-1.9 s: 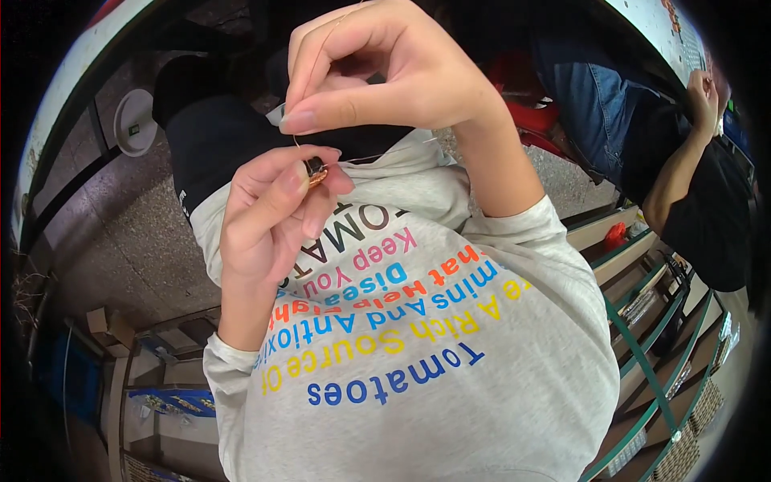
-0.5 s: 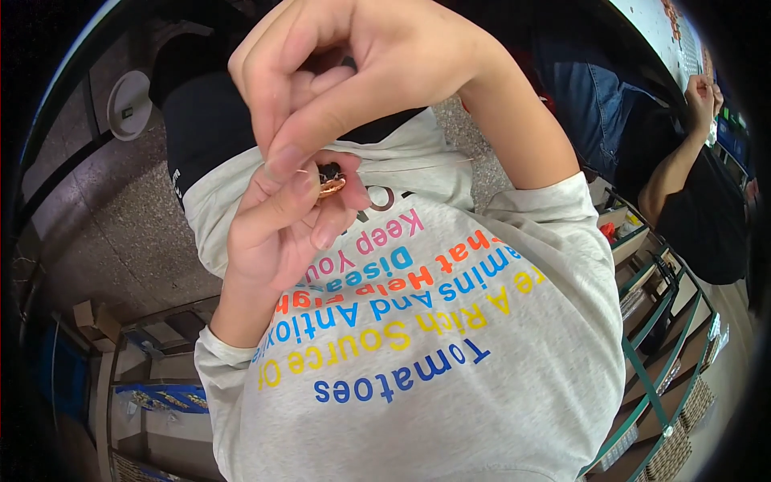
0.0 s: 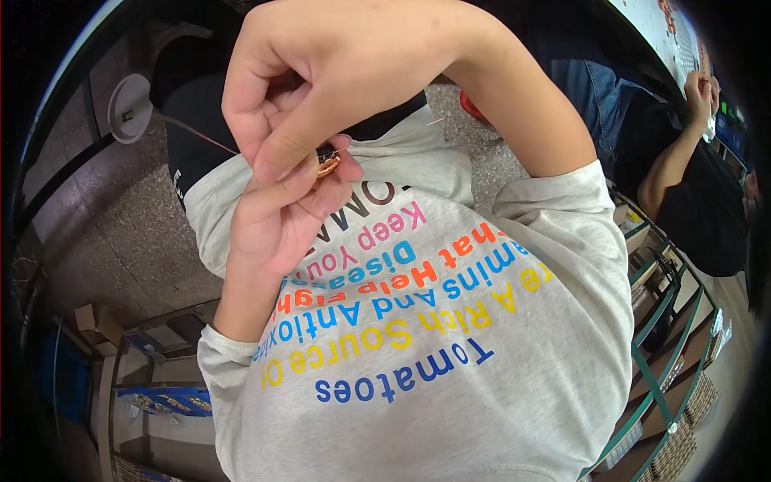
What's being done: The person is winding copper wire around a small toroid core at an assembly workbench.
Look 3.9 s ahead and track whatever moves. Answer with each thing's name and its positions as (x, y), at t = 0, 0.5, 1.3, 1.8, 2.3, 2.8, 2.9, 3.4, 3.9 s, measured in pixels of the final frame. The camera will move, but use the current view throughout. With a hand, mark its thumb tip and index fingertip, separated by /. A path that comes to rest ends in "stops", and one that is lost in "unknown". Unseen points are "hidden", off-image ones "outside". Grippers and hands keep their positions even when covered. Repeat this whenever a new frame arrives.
copper toroid coil with black base: (326, 163) (336, 162) (270, 162) (220, 172) (203, 219) (205, 223) (203, 223) (164, 249) (172, 252)
left hand: (298, 166)/(328, 136) (305, 159)/(332, 136) (252, 166)/(284, 146) (222, 196)/(217, 152) (206, 237)/(185, 234) (208, 243)/(189, 243) (208, 244)/(187, 243) (180, 255)/(156, 265) (182, 262)/(156, 274)
right hand: (274, 176)/(298, 180) (236, 183)/(246, 174) (271, 157)/(269, 137) (242, 166)/(224, 164) (219, 217)/(199, 211) (226, 223)/(201, 210) (227, 228)/(194, 209) (217, 234)/(156, 201) (194, 245)/(148, 229)

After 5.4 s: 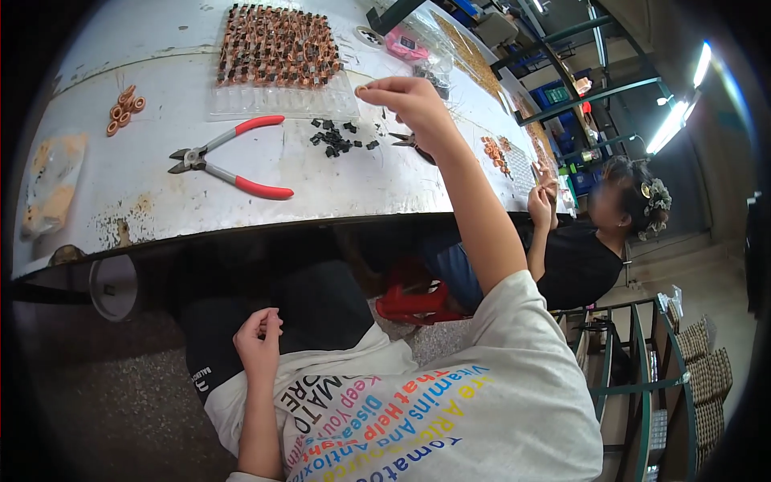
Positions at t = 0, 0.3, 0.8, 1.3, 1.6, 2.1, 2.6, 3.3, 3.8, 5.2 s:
copper toroid coil with black base: (360, 90) (342, 99) (293, 305) (312, 306) (322, 305) (352, 284) (383, 102) (336, 72) hidden hidden
left hand: (274, 321)/(274, 314) (276, 329)/(276, 321) (286, 321)/(280, 302) (293, 315)/(298, 304) (312, 322)/(308, 313) (342, 301)/(338, 296) (313, 289)/(310, 286) (279, 281)/(281, 283) (293, 274)/(295, 277) (260, 297)/(261, 304)
right hand: (363, 99)/(364, 99) (345, 112)/(347, 106) (307, 310)/(298, 303) (328, 265)/(310, 294) (334, 254)/(314, 297) (372, 283)/(358, 279) (388, 112)/(385, 111) (337, 77)/(350, 78) (417, 71)/(421, 76) (408, 90)/(405, 83)

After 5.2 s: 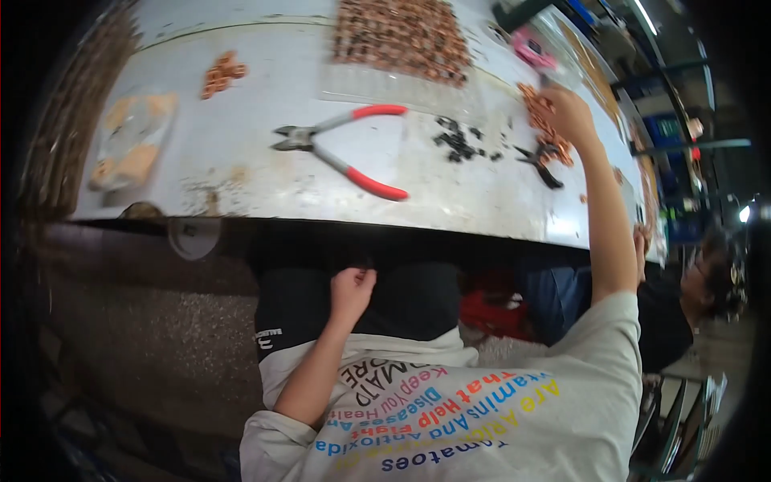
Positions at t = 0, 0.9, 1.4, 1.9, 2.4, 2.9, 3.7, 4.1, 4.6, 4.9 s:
copper toroid coil with long wire leads: hidden hidden hidden (576, 89) (548, 229) (501, 272) (408, 297) (356, 317) (349, 323) (344, 317)
small copper toroid coil: hidden hidden hidden (546, 134) (546, 134) (546, 134) (516, 84) (482, 40) hidden hidden
left hand: (366, 273)/(365, 279) (389, 266)/(389, 270) (395, 270)/(395, 272) (403, 274)/(403, 275) (479, 278)/(479, 272) (502, 280)/(505, 271) (404, 306)/(404, 303) (354, 326)/(354, 323) (351, 330)/(353, 327) (345, 325)/(351, 319)
right hand: (542, 107)/(539, 100) (551, 92)/(555, 88) (556, 98)/(558, 97) (578, 93)/(577, 93) (553, 230)/(555, 223) (532, 220)/(531, 211) (496, 111)/(502, 109) (477, 51)/(492, 42) (229, 159)/(233, 143) (261, 192)/(269, 174)

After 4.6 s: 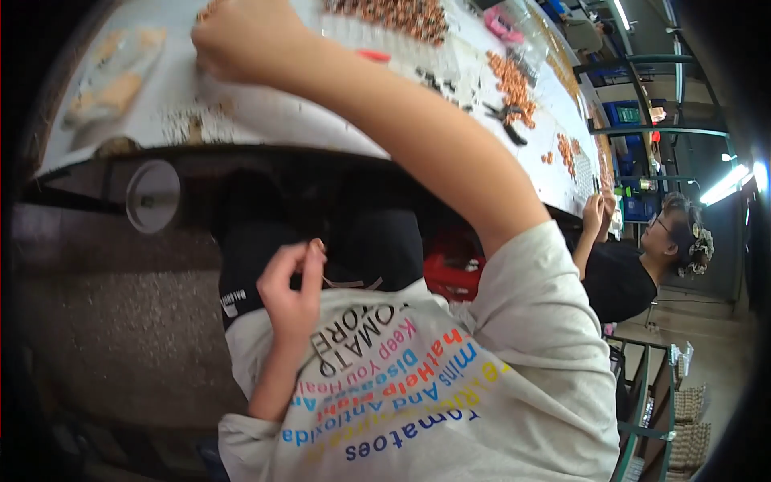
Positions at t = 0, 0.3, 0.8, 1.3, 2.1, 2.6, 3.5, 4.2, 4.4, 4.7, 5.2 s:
copper toroid coil with long wire leads: (318, 245) (313, 243) (354, 261) (413, 254) (418, 284) (431, 290) (422, 285) (408, 273) (412, 274) (415, 281) (424, 274)
left hand: (320, 252)/(323, 250) (313, 252)/(320, 247) (355, 274)/(370, 262) (405, 265)/(410, 255) (416, 290)/(419, 283) (422, 289)/(434, 292) (416, 286)/(427, 286) (406, 279)/(409, 269) (407, 280)/(413, 269) (417, 288)/(413, 273) (426, 283)/(422, 269)
right hand: (213, 52)/(220, 39) (240, 82)/(250, 67) (382, 302)/(377, 278) (429, 266)/(428, 261) (425, 289)/(427, 285) (436, 291)/(439, 288) (435, 277)/(434, 272) (416, 274)/(414, 260) (419, 270)/(416, 262) (423, 273)/(419, 272) (437, 268)/(436, 264)

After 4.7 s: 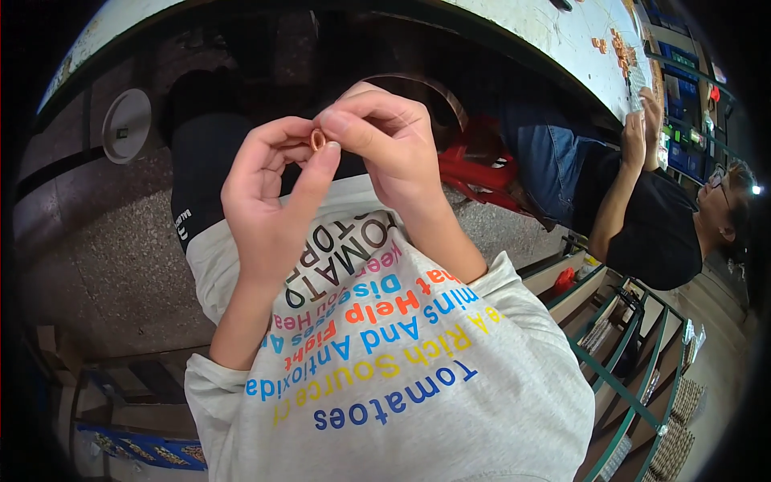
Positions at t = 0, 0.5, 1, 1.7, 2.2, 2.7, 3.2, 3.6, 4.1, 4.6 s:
copper toroid coil with long wire leads: (318, 141) (326, 121) (332, 126) (282, 115) (316, 134) (334, 121) (325, 119) (324, 124) (310, 65) (318, 19)
left hand: (329, 156)/(316, 126) (336, 142)/(328, 112) (337, 140)/(329, 111) (294, 129)/(291, 102) (318, 150)/(317, 121) (341, 141)/(335, 112) unknown
right hand: (332, 122)/(323, 120) (356, 103)/(352, 94) (360, 90)/(352, 84) (393, 97)/(373, 75) (333, 133)/(321, 102) (377, 102)/(361, 95) (400, 101)/(383, 94) (427, 97)/(411, 92) (451, 45)/(438, 36) (476, 18)/(457, 1)

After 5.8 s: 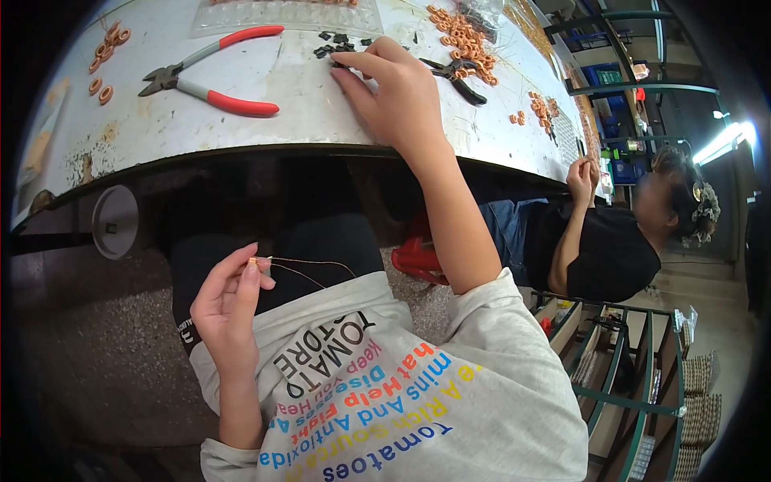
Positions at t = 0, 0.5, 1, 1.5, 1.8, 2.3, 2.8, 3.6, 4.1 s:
copper toroid coil with long wire leads: (254, 261) (256, 273) (279, 279) (379, 239) (384, 256) (420, 270) (441, 277) (418, 275) (403, 285)
small black plastic base: (335, 63) (344, 77) (317, 215) (458, 182) (445, 219) hidden hidden (431, 268) (409, 278)
left hand: (251, 271)/(252, 246) (256, 281)/(256, 255) (276, 292)/(273, 266) (377, 252)/(375, 228) (388, 262)/(383, 242) (421, 276)/(419, 262) (441, 280)/(439, 269) (416, 280)/(416, 268) (402, 292)/(401, 278)
right hand: (347, 74)/(344, 58) (348, 91)/(346, 75) (331, 218)/(319, 200) (464, 196)/(456, 182) (462, 226)/(454, 218) (450, 257)/(446, 257) (459, 266)/(456, 265) (434, 275)/(433, 267) (413, 280)/(414, 276)

